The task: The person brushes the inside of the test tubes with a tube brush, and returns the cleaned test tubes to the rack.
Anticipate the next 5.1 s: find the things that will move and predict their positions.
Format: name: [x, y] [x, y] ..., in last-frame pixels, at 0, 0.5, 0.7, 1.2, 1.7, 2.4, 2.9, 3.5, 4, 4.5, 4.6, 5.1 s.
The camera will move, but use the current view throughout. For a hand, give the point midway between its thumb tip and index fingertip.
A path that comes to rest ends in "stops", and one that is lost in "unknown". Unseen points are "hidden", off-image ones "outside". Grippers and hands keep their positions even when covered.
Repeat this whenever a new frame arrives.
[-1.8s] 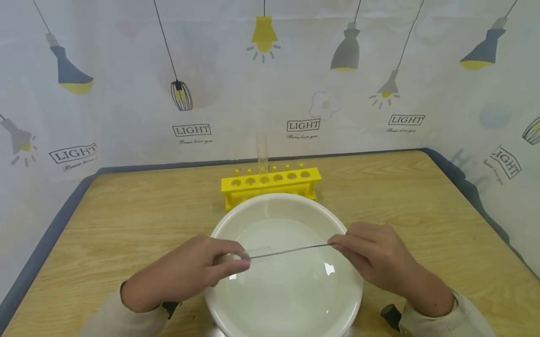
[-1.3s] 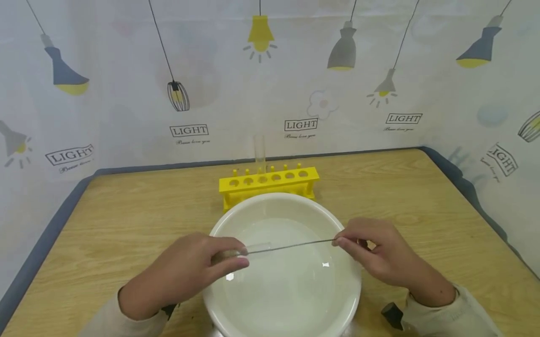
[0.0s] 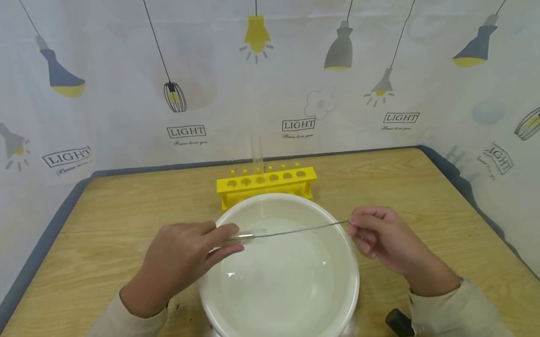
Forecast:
clear glass test tube: [204, 242] [199, 243] [198, 244] [197, 251] [200, 255] [208, 264] [210, 262] [210, 256] [208, 254] [209, 250] [207, 249] [205, 246]
wire-handled tube brush: [278, 234] [281, 231] [281, 233] [274, 242] [262, 244] [255, 258] [258, 256] [264, 251] [259, 250] [259, 247] [260, 246] [264, 243]
left hand: [240, 237] [237, 238] [237, 241] [238, 249] [240, 253] [250, 263] [251, 259] [250, 254] [249, 251] [248, 245] [247, 246] [246, 241]
right hand: [348, 224] [349, 218] [349, 223] [342, 226] [337, 233] [326, 248] [330, 253] [342, 249] [331, 252] [338, 245] stops

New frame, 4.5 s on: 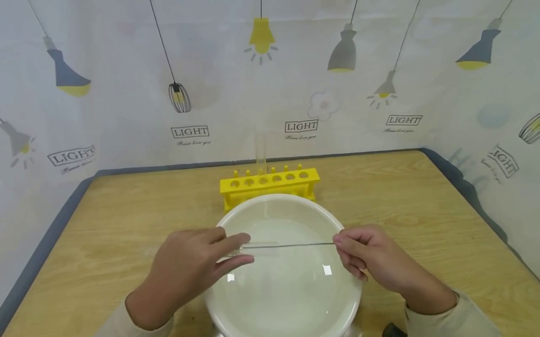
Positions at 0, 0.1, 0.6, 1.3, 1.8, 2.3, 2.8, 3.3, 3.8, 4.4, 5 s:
clear glass test tube: [213, 250] [211, 249] [210, 246] [206, 244] [206, 243] [204, 244] [206, 250] [207, 262] [211, 265] [218, 272] [223, 273]
wire-handled tube brush: [262, 247] [263, 246] [267, 243] [270, 242] [278, 240] [284, 241] [285, 245] [282, 259] [267, 260] [252, 269] [258, 267]
left hand: [251, 246] [251, 246] [249, 241] [245, 240] [244, 239] [242, 241] [241, 250] [241, 265] [244, 269] [254, 274] [259, 272]
right hand: [341, 246] [342, 245] [343, 243] [345, 241] [352, 239] [361, 237] [360, 239] [353, 246] [339, 251] [325, 260] [329, 267]

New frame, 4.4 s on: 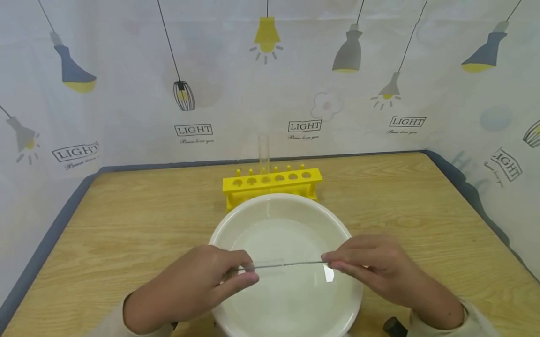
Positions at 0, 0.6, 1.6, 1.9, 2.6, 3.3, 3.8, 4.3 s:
clear glass test tube: [221, 271] [226, 272] [229, 260] [226, 253] [222, 251] [217, 253] [217, 246] [215, 239]
wire-handled tube brush: [256, 268] [261, 266] [265, 253] [268, 248] [270, 251] [274, 250] [282, 241] [284, 237]
left hand: [257, 273] [262, 271] [261, 256] [260, 250] [254, 250] [240, 257] [246, 248] [245, 237]
right hand: [328, 260] [332, 267] [347, 262] [350, 256] [354, 255] [349, 250] [361, 245] [364, 241]

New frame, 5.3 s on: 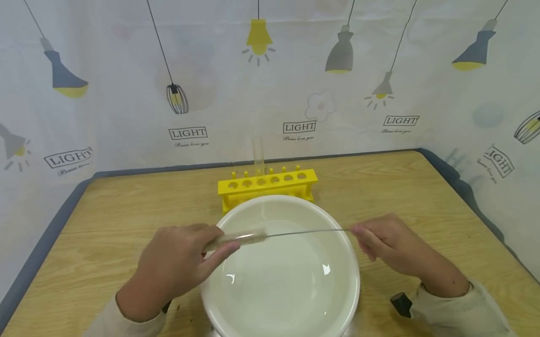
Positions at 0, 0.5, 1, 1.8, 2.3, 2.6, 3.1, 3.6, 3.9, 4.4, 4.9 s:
clear glass test tube: [204, 243] [203, 249] [203, 253] [215, 266] [222, 272] [225, 267] [224, 265] [226, 258] [224, 254] [221, 250] [219, 243]
wire-handled tube brush: [279, 234] [276, 241] [273, 245] [261, 260] [255, 265] [255, 260] [253, 260] [260, 254] [262, 252] [265, 247] [271, 243]
left hand: [233, 242] [231, 251] [230, 256] [239, 268] [244, 269] [250, 262] [255, 262] [255, 258] [252, 256] [249, 249] [246, 239]
right hand: [356, 236] [351, 243] [345, 250] [335, 266] [330, 268] [330, 264] [335, 268] [344, 260] [348, 256] [349, 250] [354, 245]

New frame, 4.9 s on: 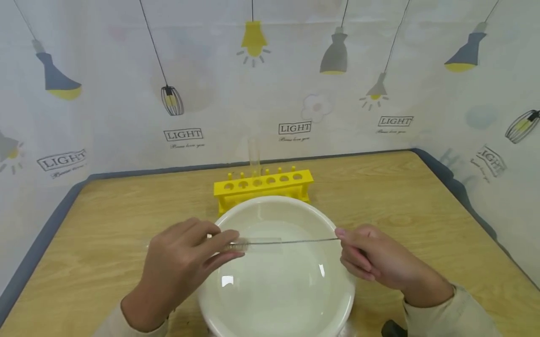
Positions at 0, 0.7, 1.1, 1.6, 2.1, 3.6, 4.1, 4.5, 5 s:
clear glass test tube: [213, 244] [210, 244] [209, 246] [208, 240] [206, 238] [197, 256] [200, 260] [207, 268] [215, 272]
wire-handled tube brush: [267, 243] [270, 242] [272, 240] [276, 235] [279, 233] [267, 250] [261, 254] [253, 262] [251, 265]
left hand: [240, 240] [239, 244] [236, 245] [237, 237] [235, 235] [222, 257] [226, 260] [229, 267] [244, 269]
right hand: [349, 244] [349, 244] [350, 241] [357, 231] [359, 229] [336, 252] [328, 255] [321, 264] [329, 268]

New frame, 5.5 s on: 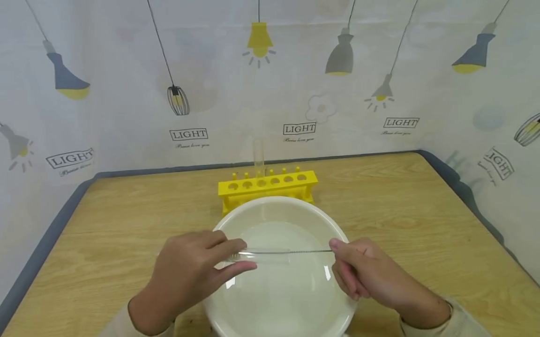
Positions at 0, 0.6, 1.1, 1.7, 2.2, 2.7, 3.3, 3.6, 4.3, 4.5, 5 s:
clear glass test tube: [224, 256] [222, 248] [215, 244] [210, 246] [210, 256] [205, 245] [203, 236] [198, 235] [185, 249] [184, 250] [177, 257]
wire-handled tube brush: [260, 253] [265, 247] [270, 243] [275, 243] [278, 249] [283, 237] [286, 230] [286, 231] [283, 240] stops
left hand: [251, 254] [247, 244] [240, 243] [235, 247] [233, 260] [232, 249] [233, 234] [228, 233] [215, 250] [213, 251] [204, 257]
right hand: [341, 260] [346, 252] [351, 246] [345, 245] [347, 246] [358, 239] [364, 228] [364, 229] [364, 231] stops

